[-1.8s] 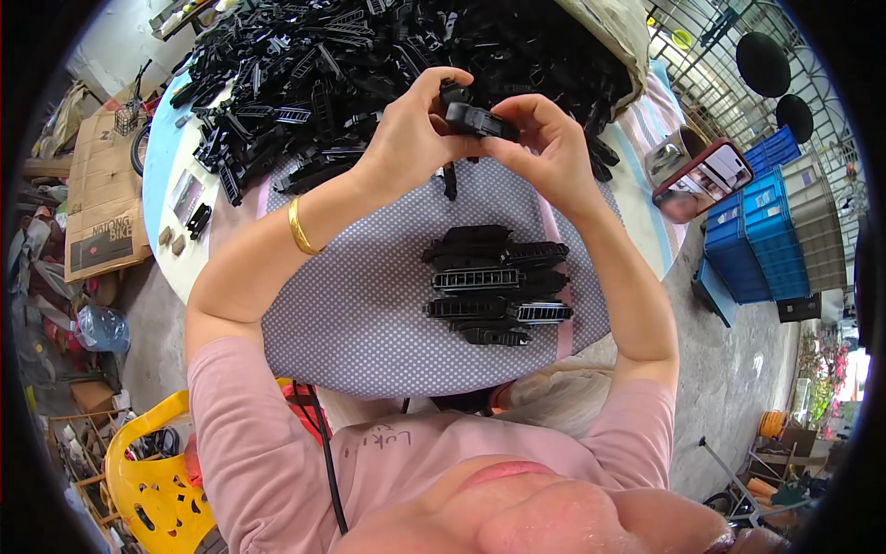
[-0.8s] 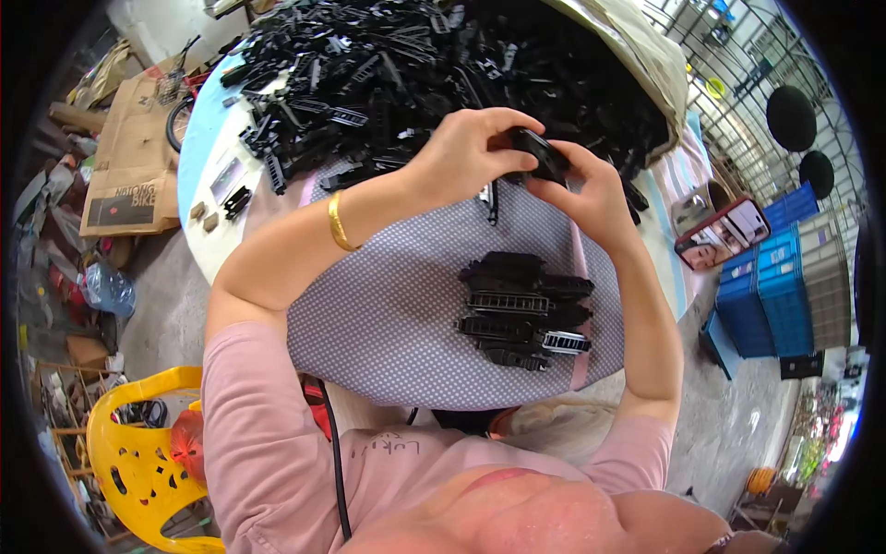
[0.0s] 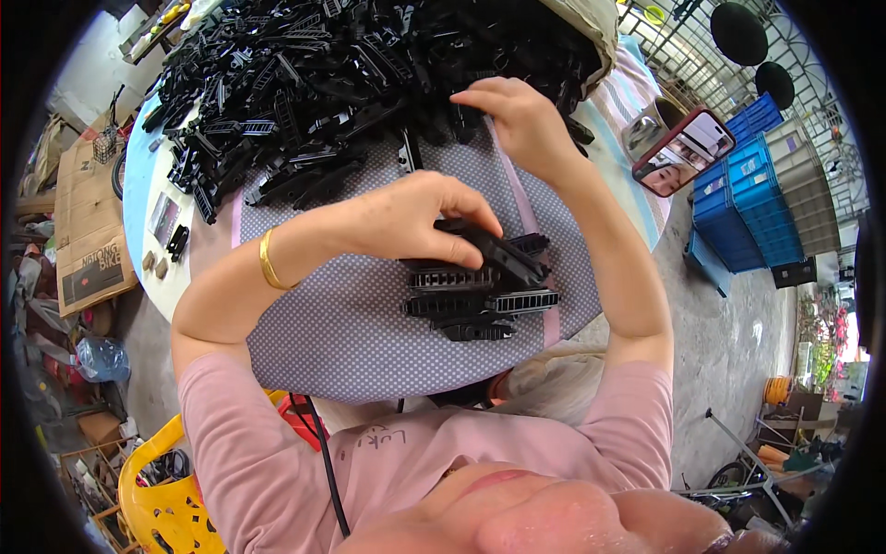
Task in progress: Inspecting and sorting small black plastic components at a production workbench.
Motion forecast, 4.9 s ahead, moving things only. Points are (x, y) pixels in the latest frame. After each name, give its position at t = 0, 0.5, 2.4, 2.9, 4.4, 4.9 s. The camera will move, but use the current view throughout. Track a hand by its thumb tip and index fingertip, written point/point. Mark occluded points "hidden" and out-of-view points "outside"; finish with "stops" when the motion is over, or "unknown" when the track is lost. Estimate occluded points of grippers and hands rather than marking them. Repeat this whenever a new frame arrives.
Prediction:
black plastic component: (498, 252) (527, 307) stops
black plastic component: hidden (427, 129) (459, 149) (479, 211) stops
black plastic component: hidden hidden hidden (470, 126) (430, 113) (437, 109)
left hand: (472, 255)/(491, 223) (425, 150)/(432, 121) (446, 165)/(455, 136) (456, 129)/(478, 113) (413, 72)/(439, 72) (432, 86)/(435, 99)
right hand: (489, 112)/(461, 95) (478, 96)/(475, 63) (489, 115)/(486, 95) (551, 145)/(549, 112) (456, 128)/(445, 105) (459, 127)/(454, 97)

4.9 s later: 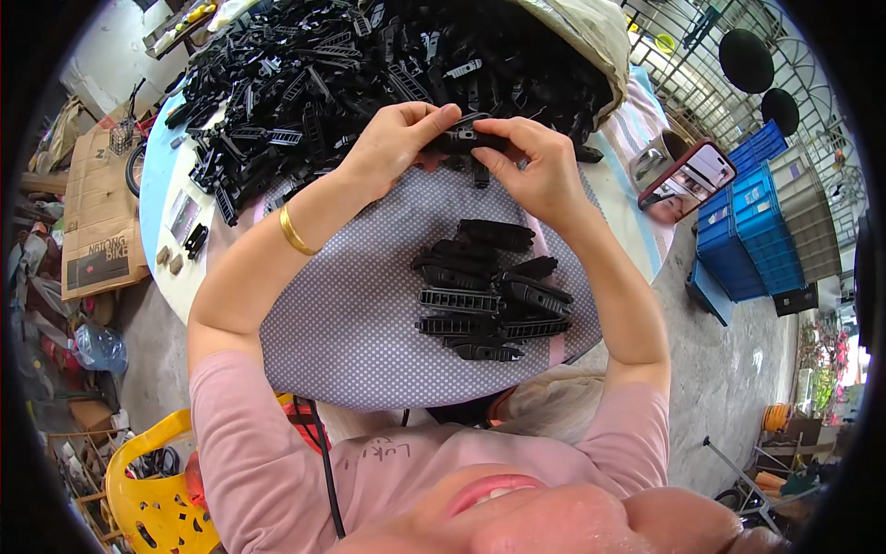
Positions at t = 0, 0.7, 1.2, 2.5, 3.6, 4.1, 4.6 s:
black plastic component: (464, 138) (479, 143) (477, 130) (503, 277) stops
black plastic component: hidden hidden hidden (515, 176) (468, 136) (479, 132) (476, 141)
left hand: (456, 114)/(457, 126) (459, 160)/(469, 134) (470, 138)/(474, 112) (476, 186)/(480, 149) (447, 144)/(457, 116) (461, 148)/(470, 114) (457, 155)/(468, 125)
right hand: (479, 155)/(476, 126) (482, 168)/(482, 140) (481, 156)/(476, 130) (516, 166)/(509, 158) (479, 147)/(476, 125) (482, 145)/(496, 103) (479, 163)/(485, 137)

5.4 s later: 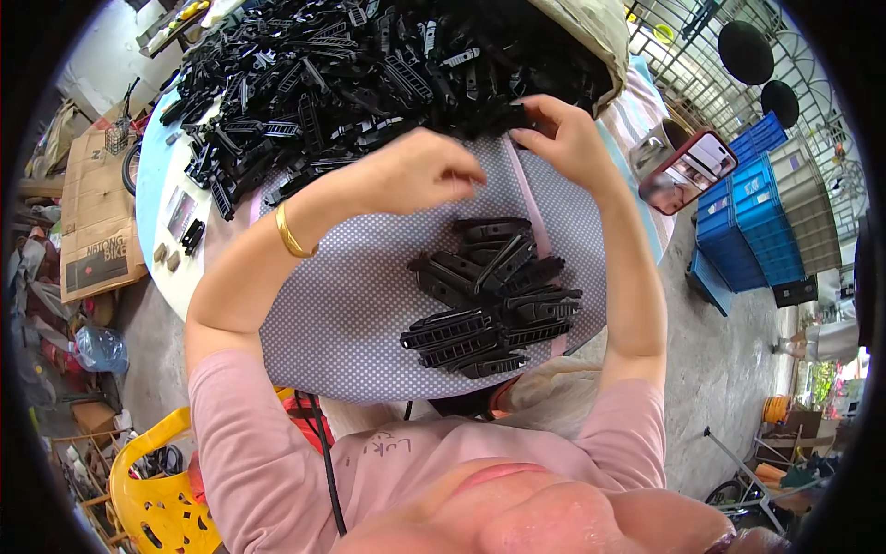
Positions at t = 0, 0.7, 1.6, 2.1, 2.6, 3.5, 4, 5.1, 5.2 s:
black plastic component: (521, 118) (496, 168) (475, 134) (476, 127) (493, 212) stops
black plastic component: hidden hidden hidden hidden hidden (415, 89) (420, 94) (458, 112) (457, 113)
left hand: (468, 190)/(475, 182) (436, 113)/(424, 78) (462, 128)/(465, 115) (463, 142)/(470, 111) (489, 227)/(487, 197) (423, 97)/(421, 69) (426, 77)/(424, 67) (447, 105)/(440, 87) (447, 108)/(441, 89)
right hand: (520, 139)/(513, 110) (497, 184)/(490, 155) (471, 147)/(472, 108) (478, 153)/(482, 119) (475, 144)/(463, 123) (481, 161)/(476, 136) (441, 169)/(447, 141) (502, 111)/(490, 103) (502, 107)/(483, 103)

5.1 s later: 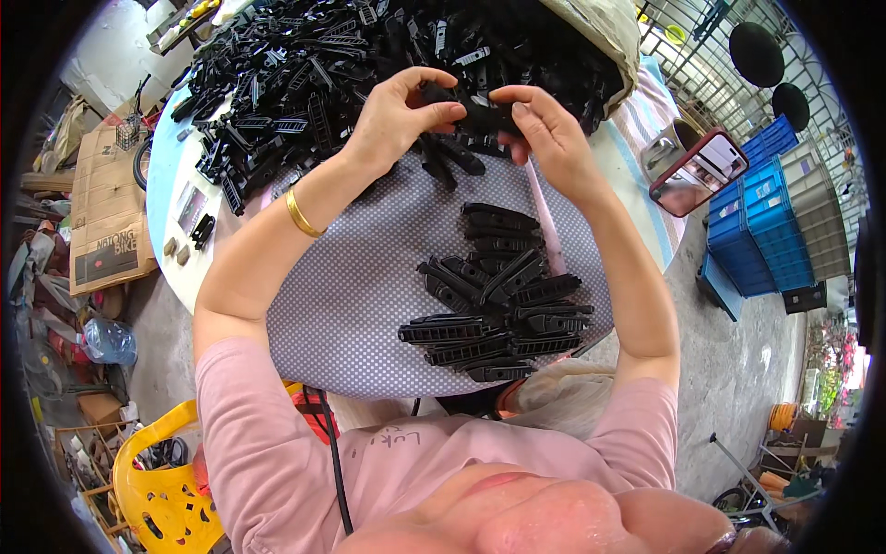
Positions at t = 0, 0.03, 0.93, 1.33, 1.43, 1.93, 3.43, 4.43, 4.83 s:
black plastic component: (468, 111) (467, 111) (482, 114) (489, 116) (490, 114) (500, 195) (497, 212) stops
black plastic component: hidden hidden hidden hidden hidden (444, 164) (481, 112) (482, 145) (496, 193)
left hand: (457, 104)/(450, 86) (458, 106)/(452, 87) (460, 116)/(464, 97) (464, 119)/(470, 94) (468, 120)/(472, 95) (428, 176)/(452, 150) (470, 123)/(470, 92) (447, 163)/(468, 125) (438, 121)/(449, 104)
right hand: (512, 109)/(500, 102) (512, 106)/(493, 101) (483, 128)/(496, 89) (484, 141)/(494, 111) (487, 138)/(492, 113) (513, 204)/(510, 188) (489, 129)/(484, 100) (515, 161)/(505, 146) (499, 198)/(495, 186)

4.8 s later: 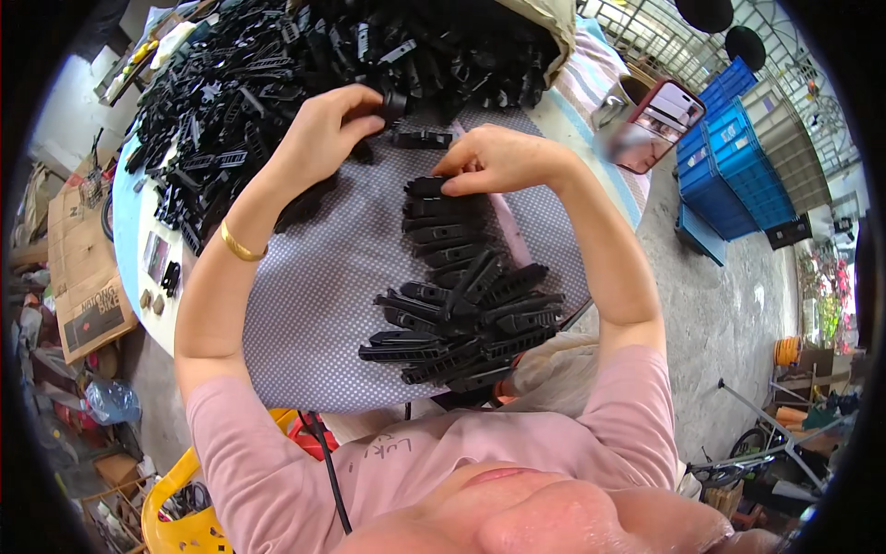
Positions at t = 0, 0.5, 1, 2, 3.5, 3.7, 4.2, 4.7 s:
black plastic component: (388, 105) (385, 110) (400, 103) (408, 113) (414, 106) (411, 113) (433, 158) (483, 234)
left hand: (370, 126)/(378, 106) (374, 102)/(381, 93) (400, 117)/(402, 96) (393, 128)/(397, 103) (403, 131)/(405, 92) (407, 132)/(407, 97) (421, 161)/(423, 139) (445, 257)/(465, 210)
right hand: (444, 191)/(440, 179) (461, 114)/(439, 106) (418, 128)/(407, 88) (432, 121)/(416, 97) (421, 136)/(424, 105) (420, 137)/(420, 114) (469, 73)/(458, 70) (418, 116)/(408, 88)

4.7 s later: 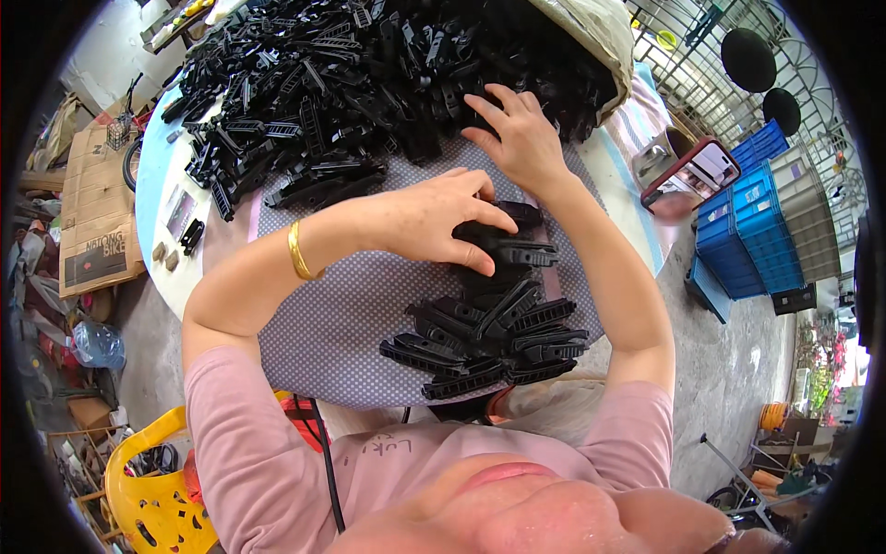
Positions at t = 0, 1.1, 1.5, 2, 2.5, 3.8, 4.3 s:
black plastic component: hidden (525, 149) (513, 143) (471, 133) (478, 122) (490, 158) (527, 236)
left hand: (482, 269)/(508, 227) (409, 151)/(414, 146) (437, 151)/(449, 141) (464, 150)/(458, 114) (460, 128)/(467, 108) (477, 171)/(480, 149) (442, 139)/(444, 130)
right hand: (476, 128)/(472, 99) (524, 155)/(511, 132) (514, 145)/(511, 131) (471, 153)/(467, 138) (505, 116)/(513, 97) (519, 108)/(511, 96) (496, 157)/(497, 139)

